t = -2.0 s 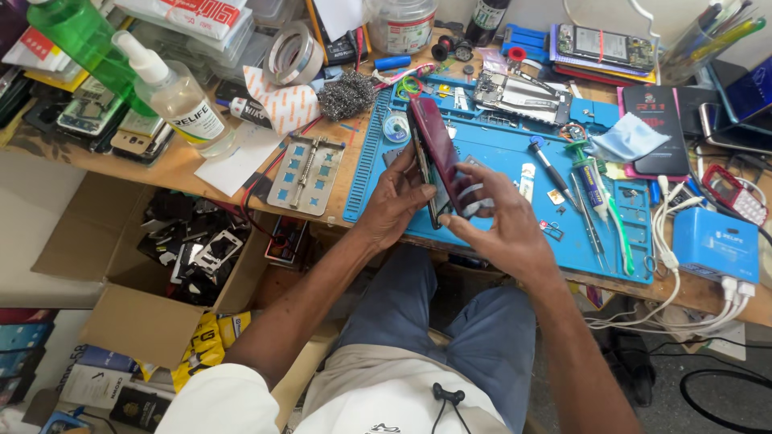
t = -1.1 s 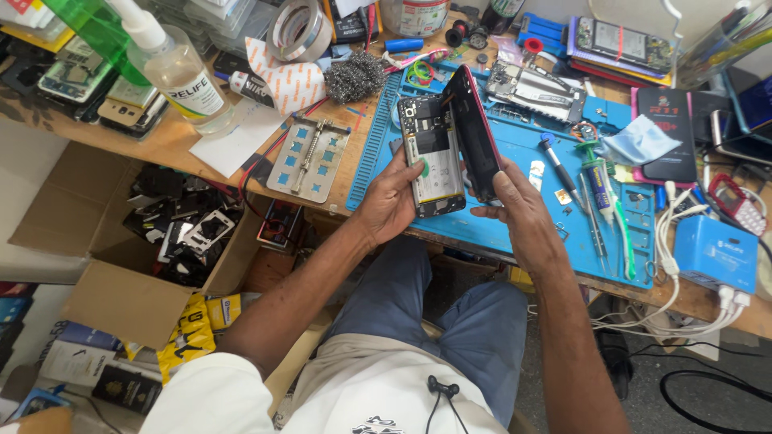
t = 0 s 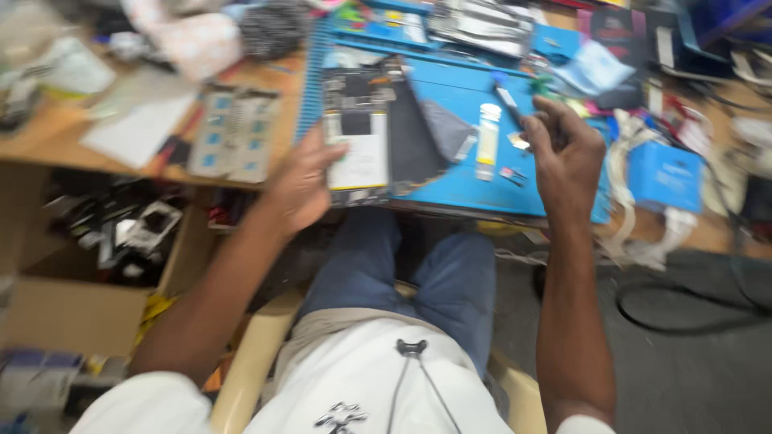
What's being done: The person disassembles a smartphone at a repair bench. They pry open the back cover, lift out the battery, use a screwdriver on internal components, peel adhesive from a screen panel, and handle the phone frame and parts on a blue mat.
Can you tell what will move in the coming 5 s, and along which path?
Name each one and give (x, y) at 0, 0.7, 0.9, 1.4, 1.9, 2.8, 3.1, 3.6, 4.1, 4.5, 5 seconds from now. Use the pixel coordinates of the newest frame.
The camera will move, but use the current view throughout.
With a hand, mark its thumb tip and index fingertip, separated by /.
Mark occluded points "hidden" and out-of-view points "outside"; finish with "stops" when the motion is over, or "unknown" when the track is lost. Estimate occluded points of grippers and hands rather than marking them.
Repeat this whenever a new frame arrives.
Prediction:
smartphone body with exposed battery: (357, 136) (480, 122) (494, 124) (503, 130) (510, 135) (509, 136) (507, 137) (503, 133) (506, 133) (501, 134) (499, 131)
maroon phone back cover with black inside: (414, 130) (516, 114) (526, 116) (531, 129) (539, 130) (544, 130) (543, 131) (540, 126) (545, 128) (538, 129) (540, 123)
precision screwdriver with dark handle: (511, 106) (586, 63) (577, 78) (561, 92) (567, 93) (572, 93) (576, 90) (561, 96) (565, 93) (560, 100) (580, 123)
left hand: (347, 145)/(354, 111) (480, 128)/(480, 101) (494, 131)/(494, 105) (502, 136)/(501, 113) (510, 140)/(511, 116) (509, 142)/(509, 115) (507, 142)/(508, 116) (503, 137)/(503, 112) (505, 137)/(508, 112) (501, 140)/(504, 116) (499, 135)/(504, 110)
right hand: (530, 121)/(536, 99) (579, 78)/(614, 39) (558, 94)/(616, 58) (545, 104)/(585, 78) (547, 103)/(580, 78) (569, 103)/(578, 63) (570, 97)/(569, 67) (557, 94)/(562, 70) (566, 92)/(552, 76) (568, 104)/(560, 90) (580, 129)/(581, 113)

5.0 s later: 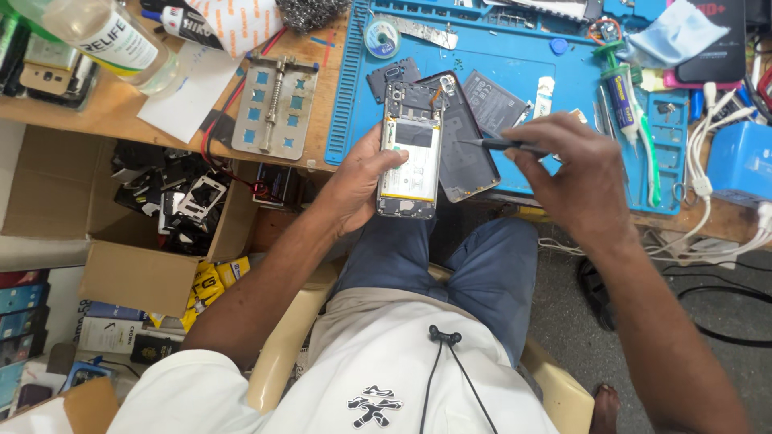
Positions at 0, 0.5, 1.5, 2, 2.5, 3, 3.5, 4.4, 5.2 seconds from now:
smartphone body with exposed battery: (410, 151) (409, 144) (365, 174) (399, 205) (425, 235) (453, 232) (471, 226) (477, 221) (479, 222)
maroon phone back cover with black inside: (463, 140) (459, 132) (430, 168) (455, 201) (481, 233) (511, 230) (532, 224) stops
precision screwdriver with dark handle: (507, 145) (549, 149) (653, 161) stops
long metal tweezers: (606, 135) (606, 135) (606, 135) (611, 184) (570, 194) (597, 177) (610, 165) (635, 214) (630, 206)
left hand: (405, 157)/(418, 121) (403, 149)/(416, 115) (361, 178)/(375, 143) (395, 212)/(408, 175) (423, 244)/(433, 204) (453, 235)/(461, 204) (471, 230)/(478, 199) (476, 222)/(482, 192) (478, 225)/(485, 194)
right hand: (506, 154)/(504, 132) (501, 184)/(458, 129) (607, 105)/(608, 89) (615, 202)/(622, 183) (522, 203)/(553, 179) (533, 191)/(566, 166) (549, 180)/(574, 156) (548, 198)/(581, 188) (555, 199)/(579, 188)

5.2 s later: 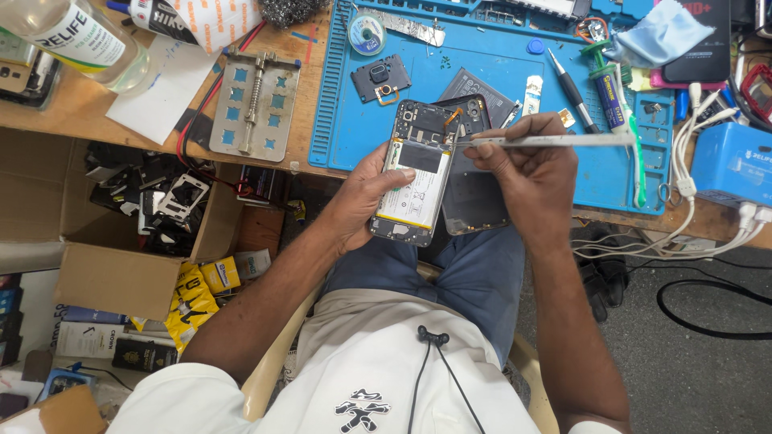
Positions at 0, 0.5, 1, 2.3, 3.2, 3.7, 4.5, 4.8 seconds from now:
smartphone body with exposed battery: (415, 172) (415, 168) (418, 164) (402, 149) (361, 157) (403, 153) (352, 139) (368, 104)
maroon phone back cover with black inside: (470, 172) (465, 164) (473, 160) (451, 129) (553, 54) (635, 34) stops
long metal tweezers: (545, 141) (541, 147) (548, 126) (567, 104) (640, 35) outside (669, 102) (661, 111)
left hand: (412, 174)/(423, 145) (414, 170)/(423, 142) (415, 165)/(426, 138) (400, 152)/(411, 122) (351, 158)/(372, 116) (365, 133)/(417, 112) (293, 120)/(364, 89) (314, 88)/(378, 55)
right hand: (484, 145)/(508, 134) (474, 143)/(494, 135) (490, 130)/(511, 121) (513, 97)/(524, 90) (593, 60)/(597, 55) (665, 16)/(665, 20) (664, 139)/(687, 107) (664, 140)/(688, 117)

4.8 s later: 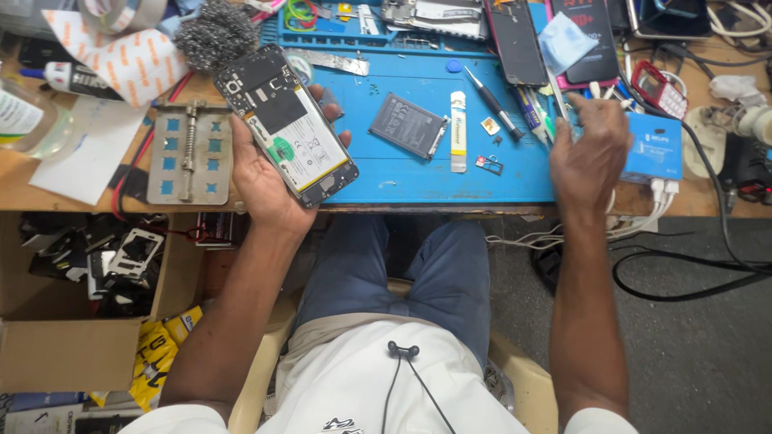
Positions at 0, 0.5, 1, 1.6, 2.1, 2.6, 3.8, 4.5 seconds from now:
smartphone body with exposed battery: (286, 125) (346, 122) (347, 122) (324, 137) (318, 150) (319, 159) (277, 153) (272, 163)
long metal tweezers: (558, 96) (334, 167) stops
small black SIM tray: (492, 166) (492, 166) (491, 168) (486, 111) (483, 74) stops
tiny red memory card: (481, 162) (481, 162) (481, 162) (481, 162) (447, 187) hidden hidden hidden
left hand: (230, 118)/(287, 80) (299, 108)/(352, 80) (301, 100)/(353, 80) (280, 118)/(330, 97) (275, 138)/(324, 118) (274, 146)/(324, 125) (243, 142)/(280, 120) (257, 164)/(247, 107)
right hand: (559, 121)/(572, 98) (495, 168)/(503, 147) (491, 163)/(495, 152) (501, 73)/(505, 72) (446, 194)/(444, 183) (445, 200)/(445, 195) (426, 155)/(425, 143) (283, 166)/(285, 159)

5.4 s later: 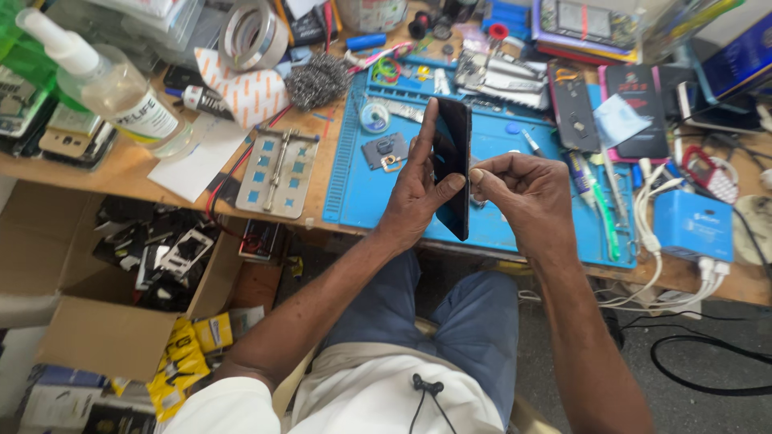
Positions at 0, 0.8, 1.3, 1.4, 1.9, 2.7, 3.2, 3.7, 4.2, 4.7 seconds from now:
smartphone body with exposed battery: (451, 168) (476, 115) (470, 118) (470, 118) (472, 119) (478, 118) (480, 122) (481, 125) stops
left hand: (466, 183)/(427, 105) (491, 130)/(472, 45) (486, 135)/(466, 51) (486, 134)/(465, 52) (489, 133)/(468, 52) (494, 130)/(473, 50) (496, 136)/(476, 57) stops
right hand: (475, 174)/(474, 173) (499, 126)/(494, 122) (491, 131)/(489, 125) (490, 132)/(488, 127) (493, 130)/(490, 127) (500, 128)/(495, 125) (503, 134)/(498, 130) stops

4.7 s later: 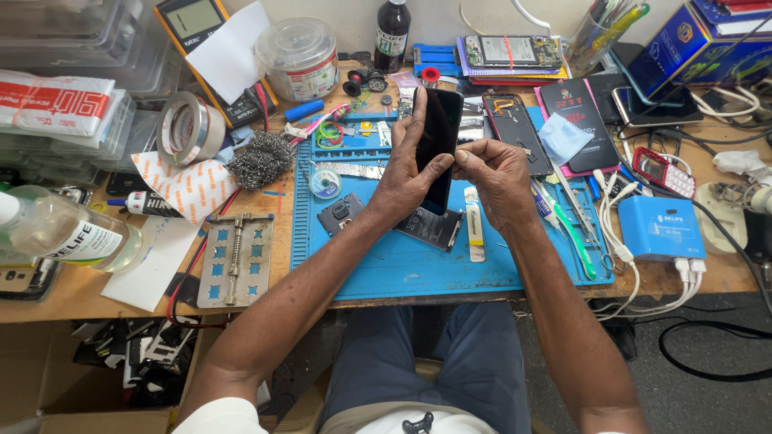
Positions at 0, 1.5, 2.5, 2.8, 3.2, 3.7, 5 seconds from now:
smartphone body with exposed battery: (438, 149) (441, 146) (444, 144) (437, 133) (442, 135) (446, 135) (492, 104)
left hand: (455, 159)/(418, 89) (460, 157)/(423, 86) (460, 154)/(422, 84) (426, 134)/(404, 74) (423, 139)/(426, 114) (426, 139)/(431, 121) (434, 140)/(440, 156)
right hand: (461, 156)/(456, 153) (465, 154)/(460, 151) (468, 151)/(464, 150) (453, 161)/(445, 160) (465, 157)/(452, 152) (472, 157)/(456, 153) (498, 140)/(486, 130)

